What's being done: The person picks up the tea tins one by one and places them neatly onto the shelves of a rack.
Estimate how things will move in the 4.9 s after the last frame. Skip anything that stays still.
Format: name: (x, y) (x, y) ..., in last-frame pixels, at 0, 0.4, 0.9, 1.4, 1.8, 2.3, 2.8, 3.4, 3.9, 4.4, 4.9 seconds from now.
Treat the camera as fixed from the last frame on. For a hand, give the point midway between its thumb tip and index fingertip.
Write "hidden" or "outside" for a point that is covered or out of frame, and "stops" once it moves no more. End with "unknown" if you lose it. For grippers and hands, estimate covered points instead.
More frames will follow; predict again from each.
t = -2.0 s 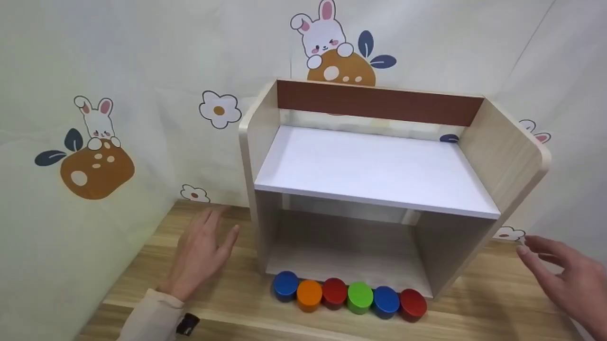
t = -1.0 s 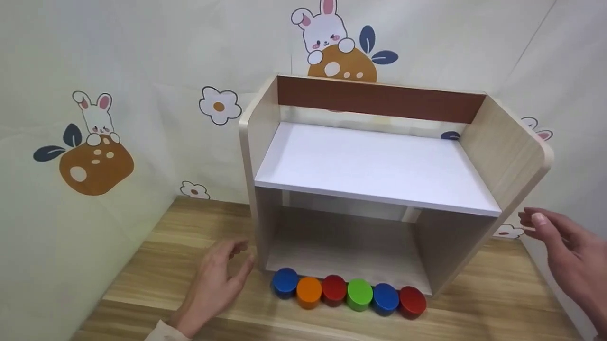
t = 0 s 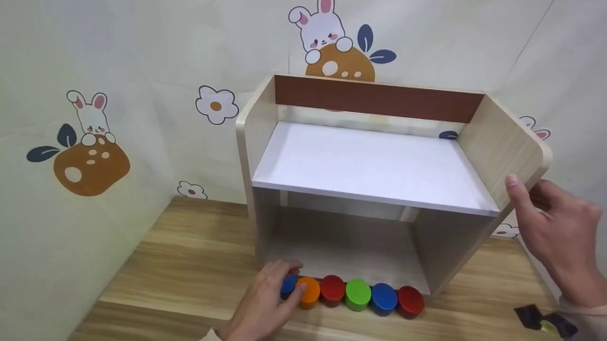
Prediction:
blue tea tin: (288, 285) (288, 285) (288, 285) (288, 285) (284, 282) (283, 282) (278, 281) (292, 268) (313, 251) (360, 226) (412, 196)
left hand: (302, 279) (321, 280) (304, 272) (285, 278) (282, 285) (283, 287) (276, 287) (291, 276) (313, 259) (358, 232) (409, 201)

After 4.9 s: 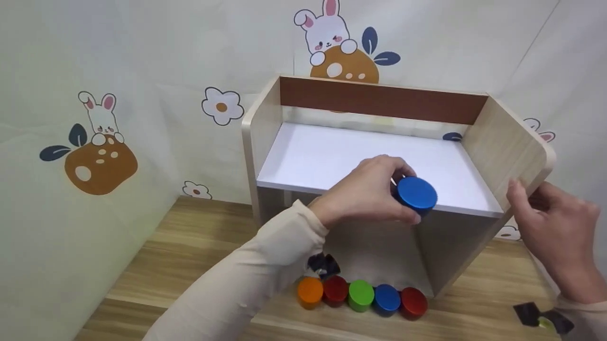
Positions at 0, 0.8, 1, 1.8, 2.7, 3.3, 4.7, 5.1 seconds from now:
blue tea tin: (415, 196) (444, 173) stops
left hand: (412, 201) (439, 176) (440, 176) (421, 171) (362, 224) (324, 248) (311, 296) (310, 296)

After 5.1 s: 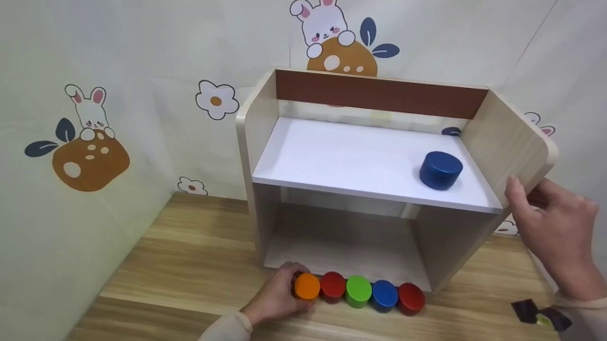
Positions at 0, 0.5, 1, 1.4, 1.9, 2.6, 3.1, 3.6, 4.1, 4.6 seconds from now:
orange tea tin: (306, 288) (312, 275) (338, 266) (363, 251) (385, 199) (380, 162) stops
left hand: (308, 293) (312, 281) (342, 273) (368, 256) (387, 203) (382, 164) (378, 159) (370, 159) (357, 174) (362, 227)

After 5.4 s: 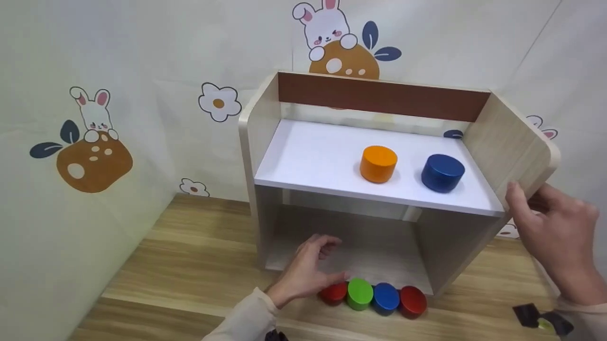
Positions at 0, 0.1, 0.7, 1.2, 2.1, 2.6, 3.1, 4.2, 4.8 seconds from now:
red tea tin: (333, 292) (333, 292) (334, 288) (334, 291) (337, 268) (337, 228) (329, 173) (321, 154) (321, 155)
left hand: (342, 263) (340, 270) (336, 293) (335, 299) (340, 275) (340, 234) (331, 175) (321, 155) (312, 158)

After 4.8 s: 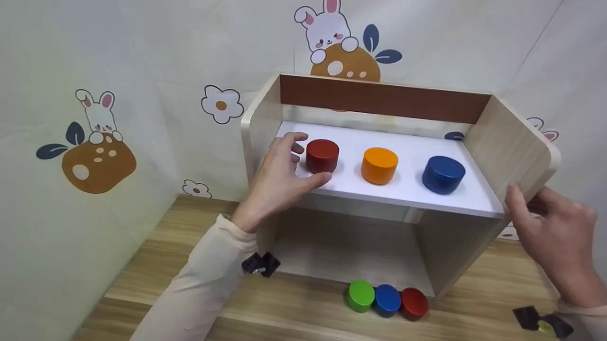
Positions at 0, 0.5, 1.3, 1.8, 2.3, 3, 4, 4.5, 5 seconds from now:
green tea tin: (360, 296) (360, 296) (360, 296) (360, 296) (361, 294) (361, 299) (376, 254) (383, 251) (385, 257)
left hand: (314, 160) (327, 198) (357, 257) (361, 285) (358, 301) (359, 307) (372, 259) (379, 256) (380, 261)

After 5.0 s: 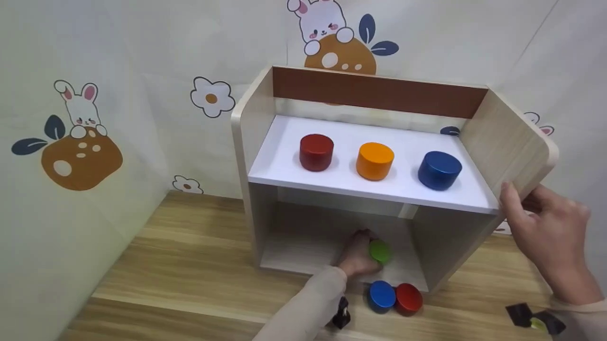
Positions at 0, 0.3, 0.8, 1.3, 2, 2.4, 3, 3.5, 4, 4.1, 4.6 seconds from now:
blue tea tin: (381, 296) (381, 296) (381, 296) (381, 296) (381, 296) (382, 297) (384, 302) (373, 278) (353, 252) (348, 249) (344, 247)
left hand: (374, 257) (375, 258) (373, 258) (360, 261) (376, 290) (382, 304) (383, 309) (372, 285) (350, 256) (347, 253) (342, 250)

